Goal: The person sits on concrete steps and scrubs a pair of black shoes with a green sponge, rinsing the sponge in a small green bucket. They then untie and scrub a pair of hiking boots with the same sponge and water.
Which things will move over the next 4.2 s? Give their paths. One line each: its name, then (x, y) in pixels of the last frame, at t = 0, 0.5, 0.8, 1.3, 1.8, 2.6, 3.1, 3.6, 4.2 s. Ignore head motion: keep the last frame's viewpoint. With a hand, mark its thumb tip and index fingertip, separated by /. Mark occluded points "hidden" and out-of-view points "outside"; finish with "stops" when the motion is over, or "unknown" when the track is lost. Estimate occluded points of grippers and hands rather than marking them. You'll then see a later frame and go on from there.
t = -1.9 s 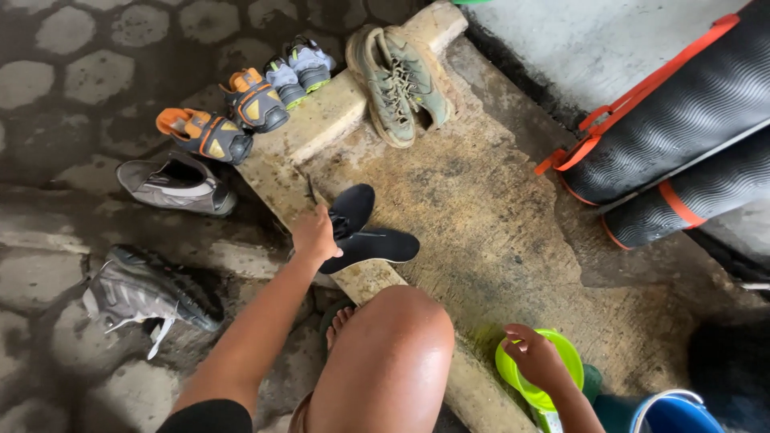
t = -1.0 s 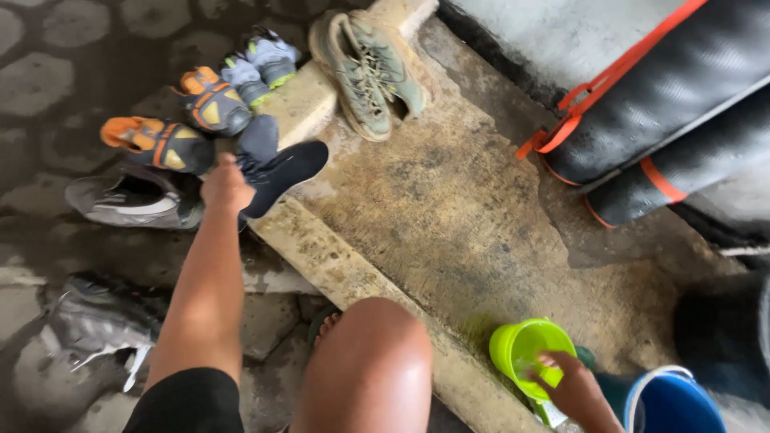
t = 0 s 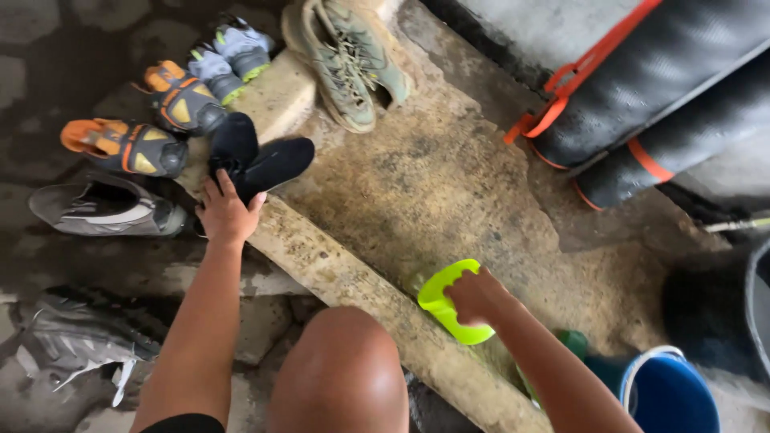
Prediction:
lime green water dipper: (455, 301) (507, 314) (486, 306) (549, 280) (580, 315) (589, 306) stops
olive green hiking shoe: (331, 66) (331, 66) (331, 66) (331, 66) (331, 66) (475, 279) (498, 312) (538, 301) (496, 350)
left hand: (261, 196)/(219, 172) (231, 184)/(215, 173) (247, 190)/(218, 175) (268, 160)/(258, 148) (322, 70)/(327, 52) (483, 259)/(469, 251) (483, 317)/(473, 297) (489, 316)/(492, 311) (485, 346)/(475, 338)
right hand: (461, 311)/(450, 300) (497, 307)/(500, 293) (465, 296)/(476, 285) (535, 312)/(546, 319) (554, 340)/(570, 346) (508, 317)/(518, 302) (485, 353)/(487, 347) (516, 345)/(529, 327) (504, 363)/(516, 332)

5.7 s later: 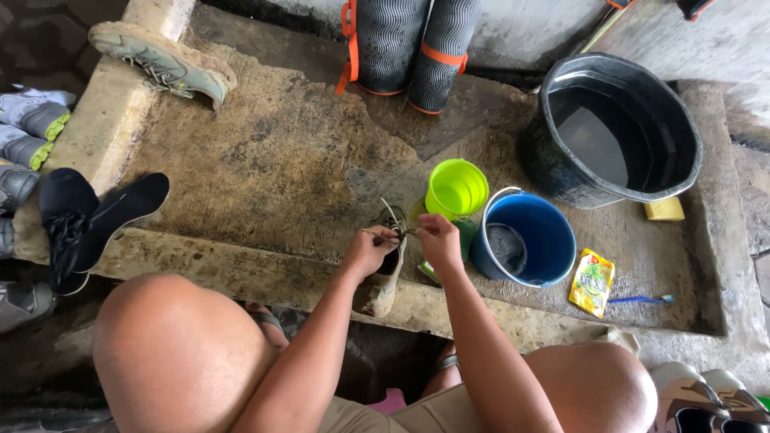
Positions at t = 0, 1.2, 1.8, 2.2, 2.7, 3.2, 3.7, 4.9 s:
olive green hiking shoe: (384, 262) (384, 260) (381, 262) (377, 242) (387, 224) (383, 225) (382, 224) (386, 229)
left hand: (397, 243)/(397, 236) (382, 235)/(379, 220) (387, 251)/(367, 240) (360, 232)/(355, 225) (370, 228)/(366, 222) (366, 228)/(360, 223) (365, 228)/(358, 224) (377, 237)/(377, 232)
right hand: (417, 231)/(419, 218) (405, 238)/(413, 214) (402, 238)/(415, 223) (407, 258)/(417, 238) (389, 243)/(391, 237) (388, 243)/(408, 254) (414, 240)/(422, 224) (405, 223)/(405, 226)

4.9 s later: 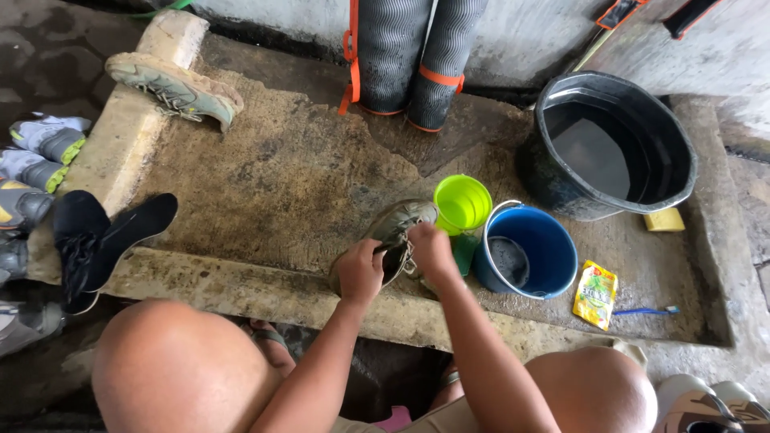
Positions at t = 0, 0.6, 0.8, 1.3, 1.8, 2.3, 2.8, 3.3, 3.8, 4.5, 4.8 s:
right hand: (406, 235)/(406, 238) (394, 269)/(402, 261) (415, 240)/(417, 239) (388, 278)/(398, 261) (457, 207)/(448, 209) (412, 251)/(419, 250) (415, 251)/(414, 232) (444, 268)/(447, 266) (415, 249)/(420, 243) (447, 269)/(449, 273) (453, 269)/(451, 272)

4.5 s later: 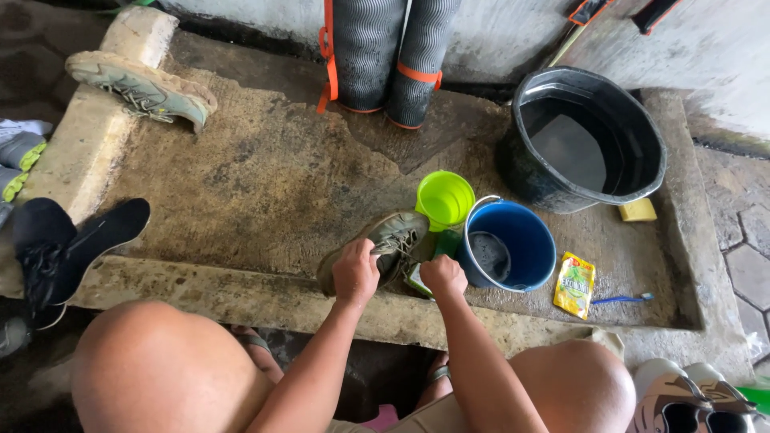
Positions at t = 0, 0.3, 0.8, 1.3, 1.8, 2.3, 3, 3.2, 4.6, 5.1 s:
olive green hiking shoe: (379, 249) (379, 249) (375, 244) (373, 242) (379, 249) (378, 247) (377, 243) (379, 246) (364, 264) (364, 268)
left hand: (375, 255)/(371, 251) (375, 256)/(372, 252) (366, 253)/(362, 248) (363, 253)/(359, 252) (371, 255)/(367, 250) (364, 250)/(359, 246) (364, 249)/(357, 243) (371, 253)/(364, 247) (352, 268)/(360, 259) (371, 270)/(375, 268)
right hand: (431, 267)/(434, 271) (437, 267)/(436, 269) (423, 250)/(427, 253) (385, 248)/(392, 245) (395, 250)/(404, 246) (422, 216)/(419, 222) (410, 235)/(412, 240) (391, 254)/(398, 258) (382, 242)/(384, 249) (387, 244)/(388, 248)

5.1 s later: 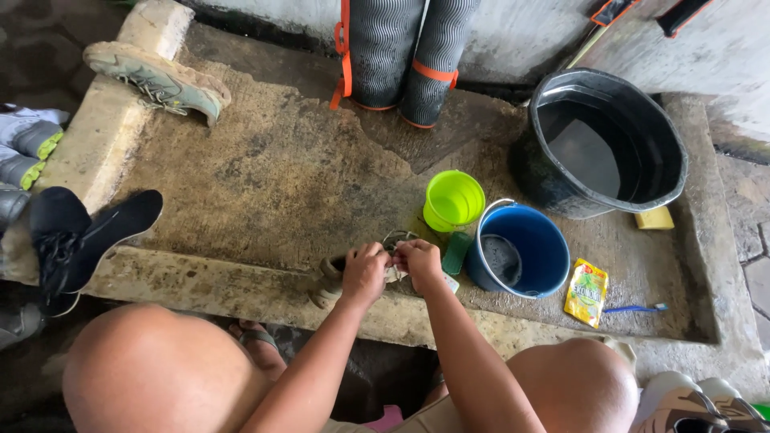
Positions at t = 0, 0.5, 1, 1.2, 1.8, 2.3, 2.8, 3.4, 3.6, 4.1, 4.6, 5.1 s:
left hand: (381, 269)/(385, 267) (398, 263)/(385, 257) (393, 259)/(383, 254) (372, 237)/(365, 231) (364, 249)/(361, 241) (376, 267)/(370, 253) (380, 254)/(376, 248) (377, 254)/(373, 250) (378, 256)/(373, 252) (378, 260)/(377, 257) (374, 264)/(374, 261) (369, 259)/(371, 258)
right hand: (398, 244)/(399, 248) (400, 243)/(402, 247) (423, 243)/(426, 249) (410, 257)/(412, 250) (400, 270)/(386, 264) (386, 258)/(394, 254) (403, 263)/(408, 246) (423, 253)/(427, 236) (394, 253)/(397, 251) (424, 244)/(426, 228) (392, 260)/(399, 258) (399, 264)/(398, 262)

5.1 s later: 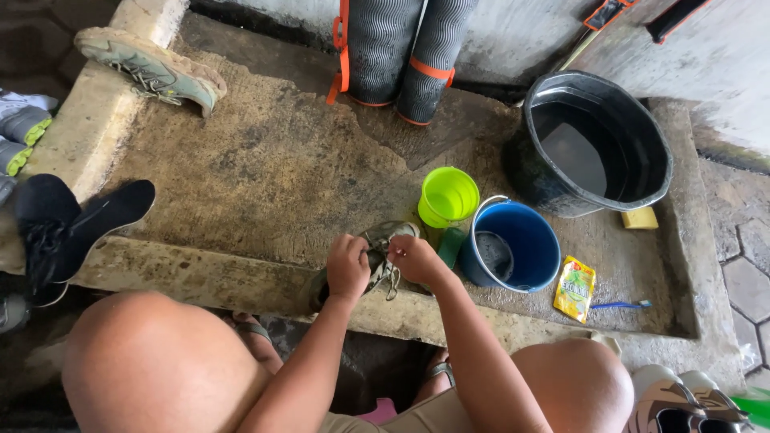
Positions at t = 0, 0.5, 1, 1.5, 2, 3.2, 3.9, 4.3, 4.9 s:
left hand: (361, 252)/(364, 251) (356, 248)/(363, 242) (361, 251)/(368, 240) (368, 257)/(376, 247) (367, 256)/(372, 247) (367, 260)/(372, 246) (384, 264)/(385, 263) (382, 265)/(383, 266) (387, 270)/(383, 264)
right hand: (392, 257)/(390, 255) (403, 280)/(399, 279) (381, 262)/(385, 257) (383, 264)/(389, 264) (377, 268)/(389, 266) (383, 266)/(396, 266) (396, 241)/(403, 245) (397, 236)/(403, 244) (386, 251)/(402, 246)

